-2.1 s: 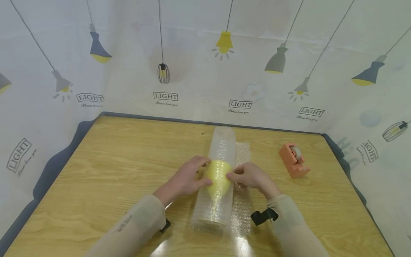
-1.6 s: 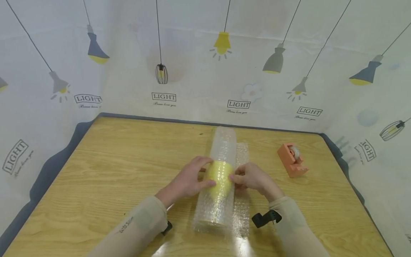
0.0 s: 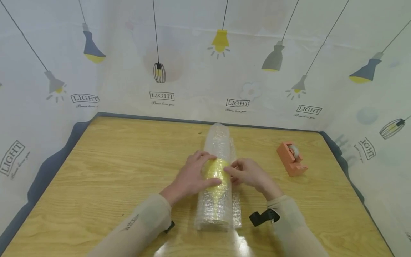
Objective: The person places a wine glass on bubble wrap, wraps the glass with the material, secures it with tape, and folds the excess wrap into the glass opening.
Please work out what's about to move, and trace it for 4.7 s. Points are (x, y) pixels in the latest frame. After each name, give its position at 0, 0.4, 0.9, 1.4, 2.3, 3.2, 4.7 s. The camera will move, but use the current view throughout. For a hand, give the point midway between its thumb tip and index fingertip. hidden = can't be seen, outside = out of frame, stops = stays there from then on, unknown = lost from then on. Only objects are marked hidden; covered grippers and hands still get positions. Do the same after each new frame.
yellow wine glass: (217, 178) (220, 178) (222, 178) (224, 179) (226, 179) (223, 178) (220, 177)
bubble wrap sheet: (218, 178) (220, 178) (222, 179) (223, 179) (227, 180) (223, 179) (220, 178)
left hand: (219, 167) (223, 168) (227, 168) (223, 164) (219, 167) (220, 165) (229, 167)
right hand: (226, 168) (225, 170) (226, 172) (229, 172) (235, 171) (232, 170) (230, 166)

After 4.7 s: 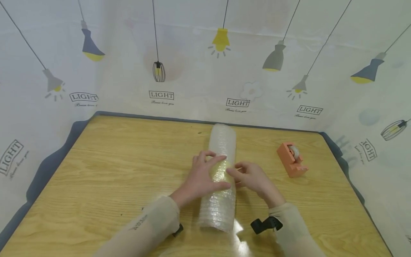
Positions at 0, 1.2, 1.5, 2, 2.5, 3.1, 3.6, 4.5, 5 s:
left hand: (229, 168) (218, 167) (215, 170) (219, 170) (224, 171) (231, 172) (225, 169) (221, 172) (223, 172)

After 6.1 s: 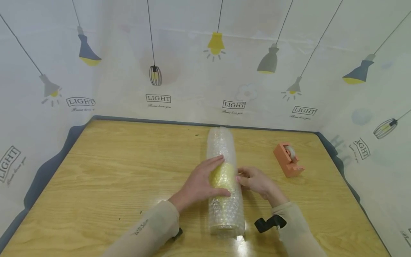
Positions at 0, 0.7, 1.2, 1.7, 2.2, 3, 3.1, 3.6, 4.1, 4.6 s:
piece of clear tape: hidden hidden hidden hidden hidden (295, 161) (295, 161) (299, 166) (301, 170) (300, 173)
right hand: (234, 173) (288, 157) (291, 162) (288, 164) (288, 160) (292, 158) (292, 158) (298, 161) (297, 170) (294, 173)

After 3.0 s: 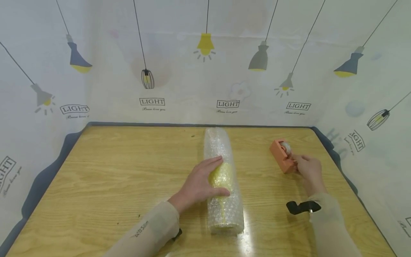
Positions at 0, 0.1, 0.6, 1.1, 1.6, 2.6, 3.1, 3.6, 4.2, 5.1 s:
piece of clear tape: (291, 157) (291, 157) (295, 162) (297, 166) (296, 169) (298, 169) (294, 172) (286, 171) (269, 169) (237, 169)
right hand: (288, 155) (288, 155) (294, 157) (293, 167) (290, 169) (294, 169) (293, 171) (280, 170) (264, 169) (237, 171)

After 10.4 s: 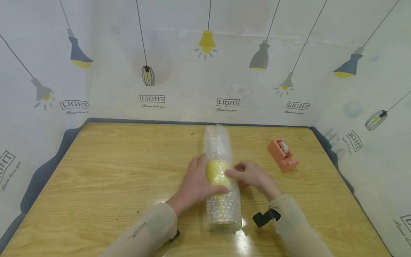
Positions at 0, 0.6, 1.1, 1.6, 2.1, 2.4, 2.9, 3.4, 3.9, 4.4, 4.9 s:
yellow wine glass: (220, 178) (217, 179) (216, 176) (213, 166) (212, 159) (211, 155) (210, 155) (210, 156) (209, 158) stops
bubble wrap sheet: (221, 178) (219, 178) (218, 174) (215, 157) (215, 145) (215, 140) (215, 141) (216, 144) stops
left hand: (218, 167) (218, 171) (209, 160) (207, 149) (207, 145) (206, 144) (206, 143) (207, 147) (207, 148) (207, 148) (204, 143)
right hand: (229, 169) (224, 169) (223, 164) (222, 153) (221, 147) (221, 147) (220, 149) (221, 154) (223, 150) (221, 147) (222, 146)

